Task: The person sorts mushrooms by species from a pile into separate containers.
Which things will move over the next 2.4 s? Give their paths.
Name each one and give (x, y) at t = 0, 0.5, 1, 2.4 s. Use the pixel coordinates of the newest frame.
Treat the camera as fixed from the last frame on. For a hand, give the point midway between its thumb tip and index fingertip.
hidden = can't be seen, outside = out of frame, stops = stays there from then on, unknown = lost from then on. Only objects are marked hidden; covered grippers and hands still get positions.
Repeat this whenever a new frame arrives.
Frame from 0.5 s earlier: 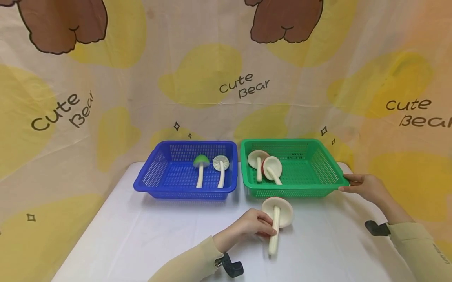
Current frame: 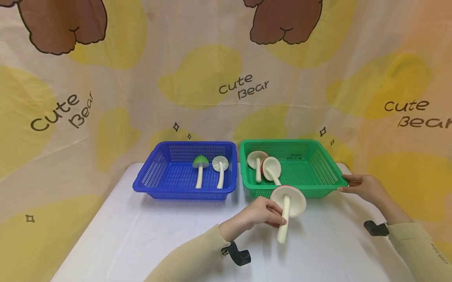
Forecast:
red-capped toy mushroom with white stem: (287, 208) (289, 185) (289, 165) (293, 167)
left hand: (283, 220) (288, 197) (289, 175) (272, 157)

